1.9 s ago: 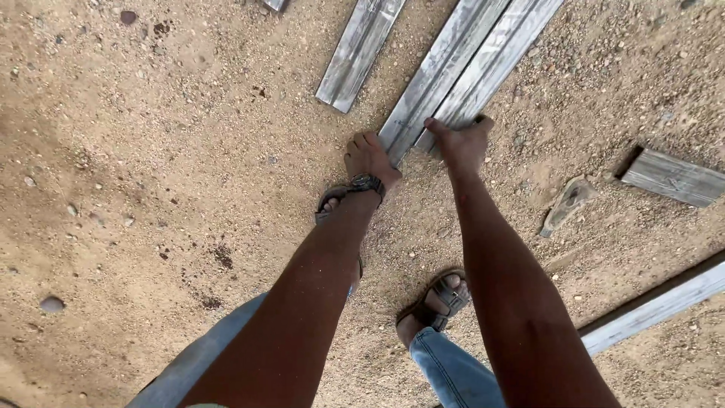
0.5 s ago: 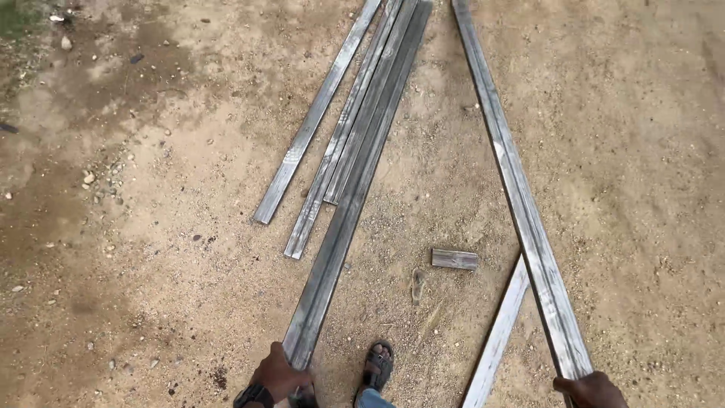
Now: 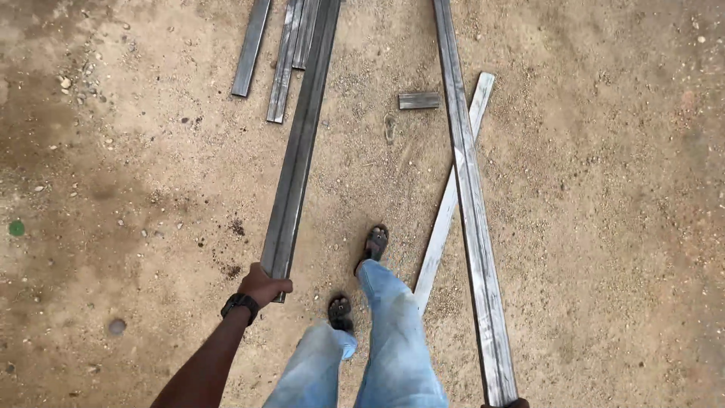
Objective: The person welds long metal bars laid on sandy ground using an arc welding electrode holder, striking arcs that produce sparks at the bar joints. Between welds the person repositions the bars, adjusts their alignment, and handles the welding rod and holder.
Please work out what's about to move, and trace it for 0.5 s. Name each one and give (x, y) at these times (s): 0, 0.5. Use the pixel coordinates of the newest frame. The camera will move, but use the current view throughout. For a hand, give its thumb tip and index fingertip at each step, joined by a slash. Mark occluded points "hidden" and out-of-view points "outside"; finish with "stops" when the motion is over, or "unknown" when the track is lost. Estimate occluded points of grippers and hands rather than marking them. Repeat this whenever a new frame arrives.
long rectangular steel tube: (301, 136) (373, 294)
long rectangular steel tube: (490, 176) (525, 288)
left hand: (289, 290)/(263, 274) outside

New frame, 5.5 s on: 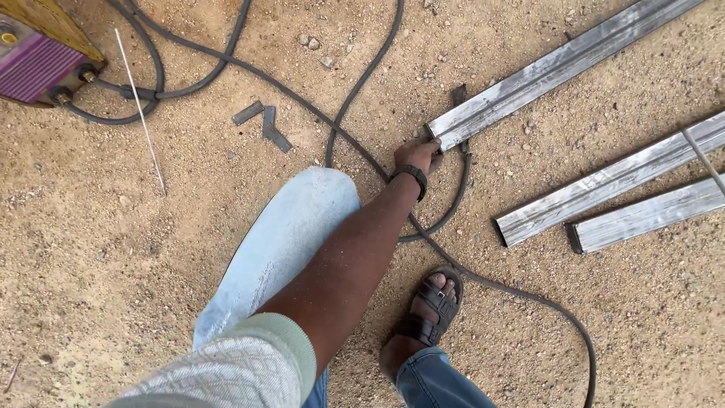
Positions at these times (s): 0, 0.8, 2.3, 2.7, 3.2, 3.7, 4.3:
long rectangular steel tube: (561, 68) (543, 80) (528, 60) (528, 55) (529, 59) (532, 59) (549, 67)
black electrode holder with welding rod: hidden (575, 286) (503, 267) (481, 265) (477, 265) (479, 265) (534, 307)

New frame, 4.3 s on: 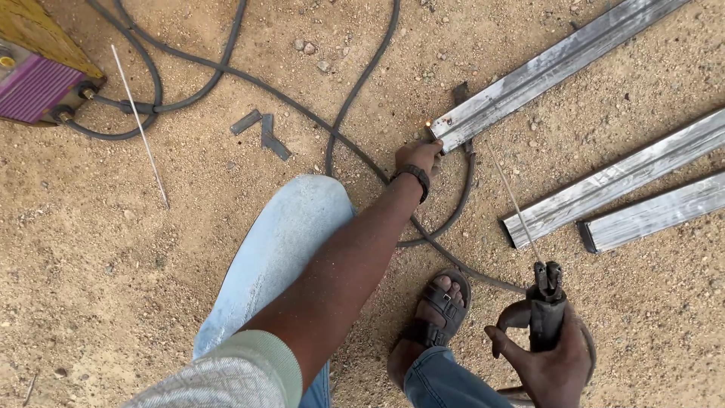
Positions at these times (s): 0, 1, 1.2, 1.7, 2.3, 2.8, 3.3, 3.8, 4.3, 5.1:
long rectangular steel tube: (549, 68) (560, 83) (548, 117) (548, 117) (548, 117) (548, 117) (548, 117) (548, 117) (548, 117) (558, 97)
black electrode holder with welding rod: (545, 312) (504, 311) (504, 311) (517, 317) (493, 308) (482, 309) (482, 306) (484, 305) (527, 325) (533, 339)
left hand: (439, 144)/(434, 145) (427, 115)/(427, 136) (423, 110)/(420, 139) (415, 103)/(413, 130) (382, 71)/(366, 77) (389, 80)/(377, 81) (391, 81)/(378, 81) (394, 83)/(382, 84) (447, 81)/(422, 62) (489, 104)/(488, 81)
right hand: (491, 328)/(540, 300) (461, 335)/(515, 292) (461, 335)/(516, 295) (466, 334)/(513, 295) (450, 330)/(490, 299) (438, 330)/(486, 297) (436, 328)/(482, 298) (440, 328)/(487, 294) (477, 332)/(518, 315) (485, 348)/(524, 326)

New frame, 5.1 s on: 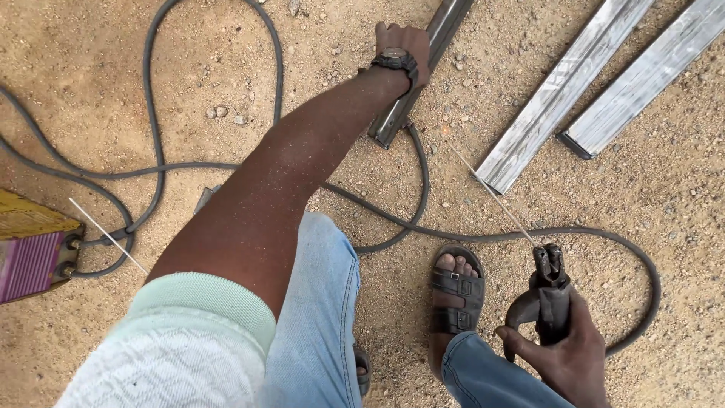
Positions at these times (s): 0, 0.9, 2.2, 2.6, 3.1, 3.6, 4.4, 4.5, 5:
long rectangular steel tube: (425, 62) (417, 55) (421, 52) (421, 54) (424, 57) (431, 54) (432, 48) (418, 62) outside
black electrode holder with welding rod: (552, 303) (507, 289) (512, 290) (508, 288) (514, 299) (632, 308) (626, 323) (612, 315) (621, 298)
left hand: (419, 79)/(407, 57) (426, 75)/(421, 71) (426, 76)/(420, 73) (425, 75)/(420, 73) (425, 77)/(420, 69) (424, 82)/(407, 55) (416, 92)/(410, 59) (439, 125)/(437, 91) (418, 84)/(383, 40)
right hand: (503, 331)/(540, 290) (465, 330)/(514, 258) (464, 330)/(511, 257) (466, 332)/(512, 261) (479, 341)/(522, 265) (566, 331)/(617, 295) (608, 326)/(632, 318) (592, 315)/(626, 313) (585, 298)/(614, 306)

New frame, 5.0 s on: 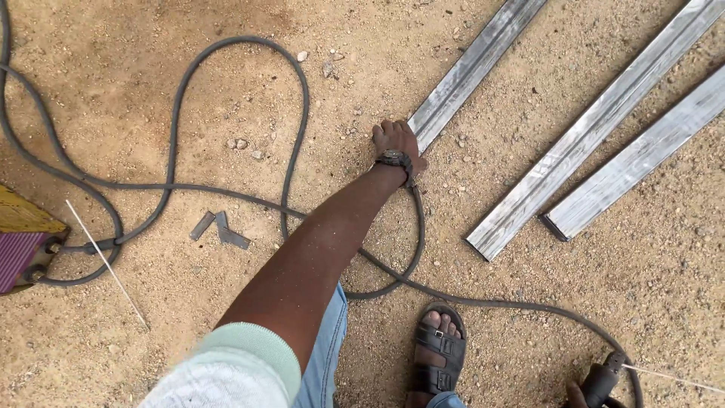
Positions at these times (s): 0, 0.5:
black electrode holder with welding rod: (600, 383) (559, 377)
right hand: (566, 380)/(594, 391) (547, 382)/(577, 393)

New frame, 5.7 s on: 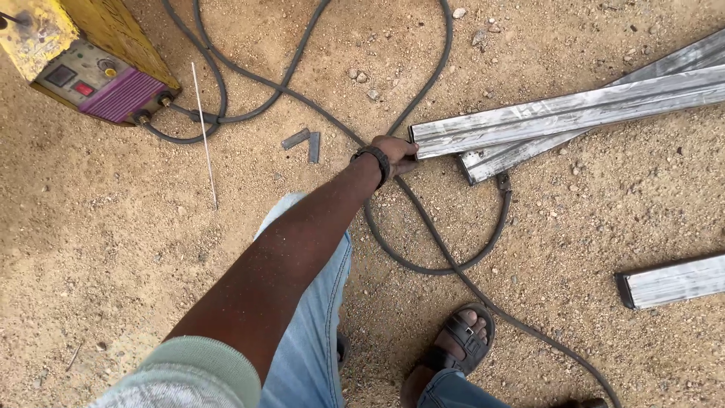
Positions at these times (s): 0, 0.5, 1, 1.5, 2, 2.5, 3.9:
long rectangular steel tube: (569, 114) (574, 113) (567, 110) (560, 114) (552, 113) stops
black electrode holder with welding rod: hidden hidden (703, 353) (515, 253) (505, 254) (486, 252) (487, 252)

